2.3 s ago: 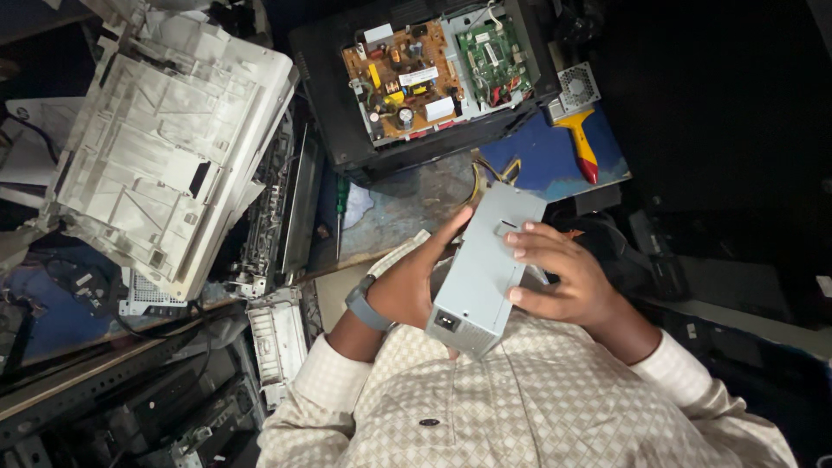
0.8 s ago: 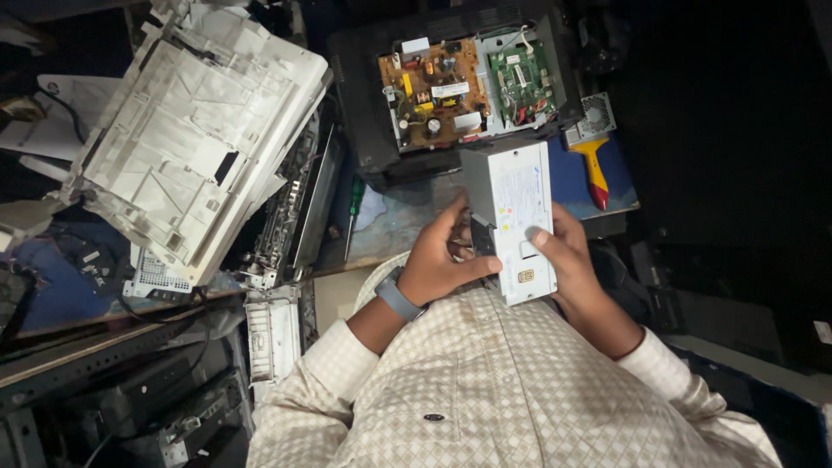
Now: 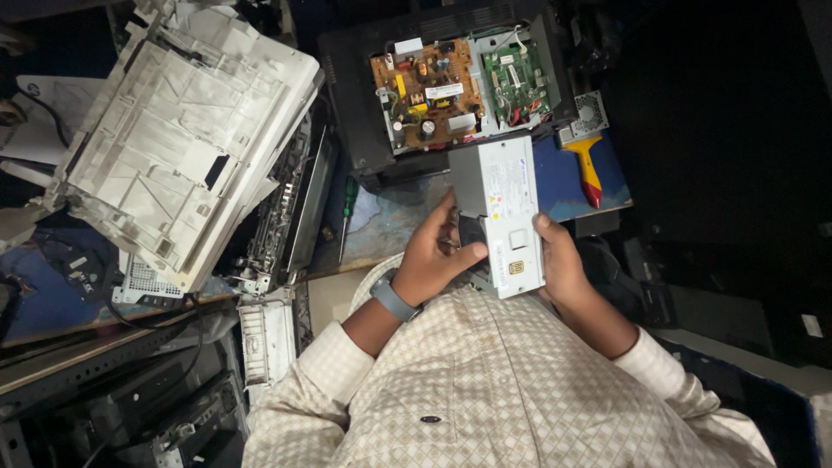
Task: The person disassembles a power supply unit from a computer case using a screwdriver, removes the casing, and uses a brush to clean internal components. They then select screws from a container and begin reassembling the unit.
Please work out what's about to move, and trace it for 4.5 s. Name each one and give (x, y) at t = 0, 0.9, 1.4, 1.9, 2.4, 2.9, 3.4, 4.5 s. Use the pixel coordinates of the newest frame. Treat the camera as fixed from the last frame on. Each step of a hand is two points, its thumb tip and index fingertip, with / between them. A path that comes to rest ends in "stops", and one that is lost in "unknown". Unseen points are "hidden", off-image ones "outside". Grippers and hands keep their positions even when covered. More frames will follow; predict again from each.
grey power supply unit: (499, 217) (535, 241) (529, 280) (525, 249) (516, 259) (513, 263) (503, 239) (513, 249)
grey metal power supply cover: (511, 217) (545, 253) (532, 289) (526, 249) (518, 259) (516, 263) (505, 239) (518, 249)
black cooling fan: (471, 234) (496, 219) hidden hidden hidden hidden hidden hidden
left hand: (484, 249)/(463, 183) (480, 264)/(459, 188) (516, 263)/(508, 191) (505, 262)/(502, 213) (497, 271)/(497, 221) (494, 275)/(496, 217) (497, 274)/(490, 207) (500, 282)/(494, 205)
right hand: (540, 215)/(505, 208) (615, 295)/(559, 214) (545, 297)/(508, 239) (535, 255)/(525, 209) (516, 265)/(507, 216) (522, 269)/(504, 218) (519, 272)/(515, 219) (538, 290)/(512, 224)

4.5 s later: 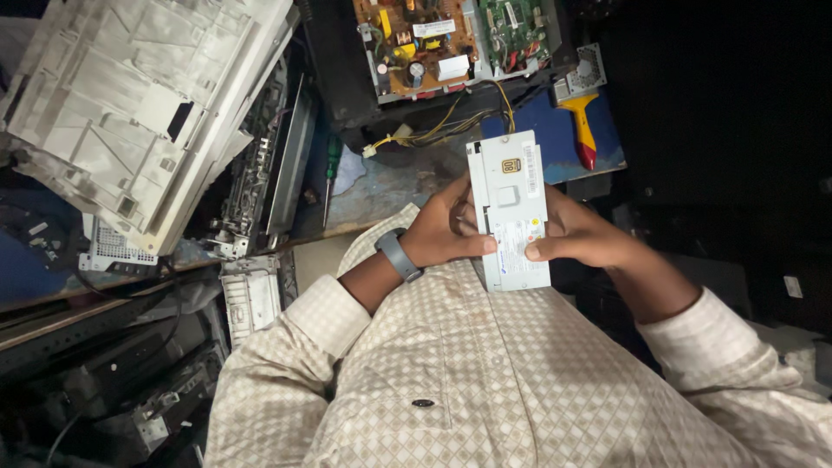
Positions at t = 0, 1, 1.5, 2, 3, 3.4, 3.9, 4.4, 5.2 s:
grey power supply unit: (507, 212) (511, 217) (489, 214) (477, 212) (495, 233) (514, 258) (463, 237) (435, 216) (441, 181)
grey metal power supply cover: (512, 212) (521, 216) (515, 211) (537, 204) (577, 194) (563, 182) (539, 146) stops
black cooling fan: hidden hidden hidden (483, 187) (514, 200) (539, 231) (457, 207) (429, 195) (426, 174)
left hand: (492, 245)/(488, 165) (492, 237)/(496, 172) (478, 210)/(492, 183) (460, 208)/(484, 175) (481, 222)/(509, 209) (501, 246)/(523, 251) (451, 250)/(471, 214) (434, 237)/(436, 193) (399, 191)/(406, 184)
right hand: (531, 254)/(506, 186) (528, 228)/(512, 189) (520, 221)/(529, 164) (539, 216)/(580, 149) (584, 193)/(572, 161) (567, 207)/(580, 169) (539, 175)/(545, 119) (476, 263)/(470, 186) (471, 203)/(464, 147)

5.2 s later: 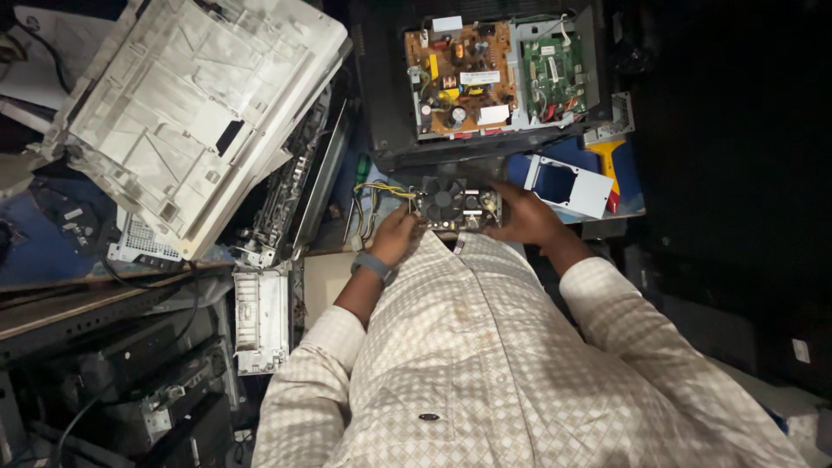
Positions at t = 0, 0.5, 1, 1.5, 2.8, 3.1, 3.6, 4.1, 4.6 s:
grey power supply unit: (458, 207) (455, 204) (446, 199) stops
paintbrush with yellow and red handle: (605, 148) (605, 148) (605, 148) (609, 149) (637, 229) (533, 251) (517, 260) (549, 262) (558, 270)
black cooling fan: (443, 199) (440, 199) (425, 193) stops
left hand: (418, 213)/(424, 207) (421, 217)/(414, 215) (407, 228)/(398, 214) (419, 248)/(401, 226) (419, 241)/(408, 217) (424, 252)/(423, 215) (426, 247)/(421, 215) (423, 251)/(421, 215) (418, 237)/(426, 199)
right hand: (488, 233)/(486, 179) (483, 227)/(487, 172) (613, 180)/(616, 180) (586, 183)/(602, 185) (659, 255)/(665, 237) (556, 263)/(557, 238) (544, 272)/(544, 246) (574, 272)/(578, 250) (588, 278)/(589, 253)

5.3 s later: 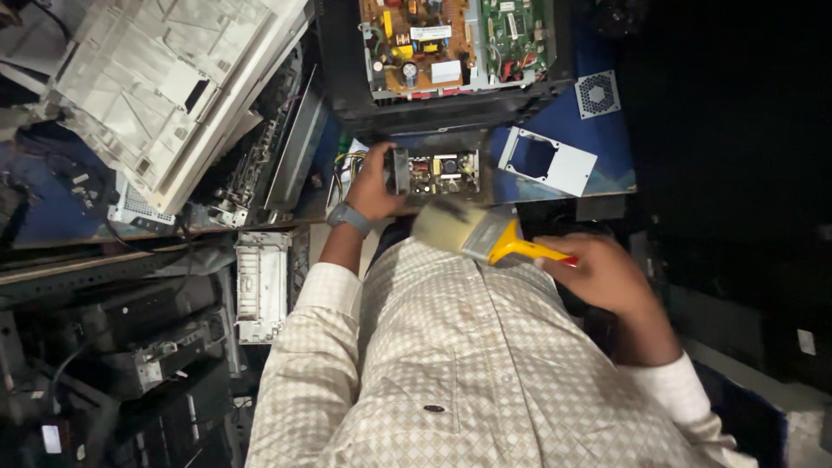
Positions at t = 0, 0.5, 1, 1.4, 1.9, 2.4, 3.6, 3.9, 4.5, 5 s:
paintbrush with yellow and red handle: (502, 242) (481, 212) (482, 211) (564, 239) (642, 162) (616, 130) (605, 129) stops
black cooling fan: (397, 170) (398, 172) (399, 171) (419, 173) (421, 173) (423, 181) stops
left hand: (406, 194)/(391, 142) (405, 197)/(393, 145) (407, 196)/(394, 142) (419, 200)/(416, 150) (425, 204)/(422, 150) (419, 203)/(422, 153) (420, 206)/(413, 154) stops
right hand: (540, 264)/(537, 238) (508, 239)/(504, 216) (509, 233)/(510, 212) (611, 266)/(606, 242) (650, 209)/(657, 200) (613, 164)/(633, 151) (483, 206)/(484, 190) (430, 217)/(433, 172) (439, 220)/(453, 227) (431, 204)/(429, 164)

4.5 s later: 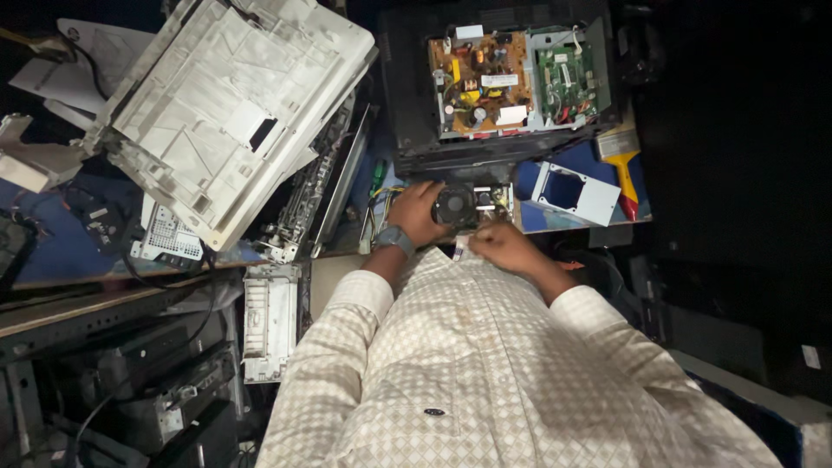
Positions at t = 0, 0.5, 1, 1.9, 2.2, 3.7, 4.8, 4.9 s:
grey power supply unit: (476, 204) (477, 202) (474, 205) (466, 209) stops
left hand: (450, 227)/(442, 184) (448, 231)/(444, 183) (446, 228)/(441, 183) (446, 236)/(437, 187) (440, 218)/(437, 178) (556, 306)/(567, 289) outside outside
right hand: (470, 244)/(483, 251) (465, 229)/(463, 190) (465, 233)/(482, 239) (485, 228)/(491, 176) (483, 225)/(491, 183) (483, 225)/(480, 179) (475, 233)/(467, 187) (477, 232)/(476, 186)

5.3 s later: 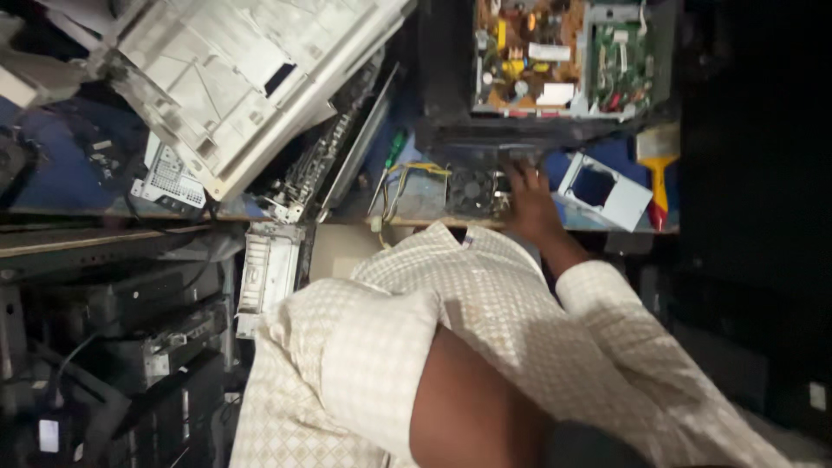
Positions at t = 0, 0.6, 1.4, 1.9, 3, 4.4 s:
left hand: (604, 421)/(627, 389) (543, 90)/(543, 47) (534, 89)/(538, 35) (533, 90)/(538, 28) (535, 87)/(532, 22) (545, 96)/(542, 41)
right hand: (502, 211)/(504, 162) (507, 196)/(522, 160) (666, 29)/(681, 24) (666, 24)/(680, 13) (674, 36)/(684, 24) (676, 48)/(686, 34)

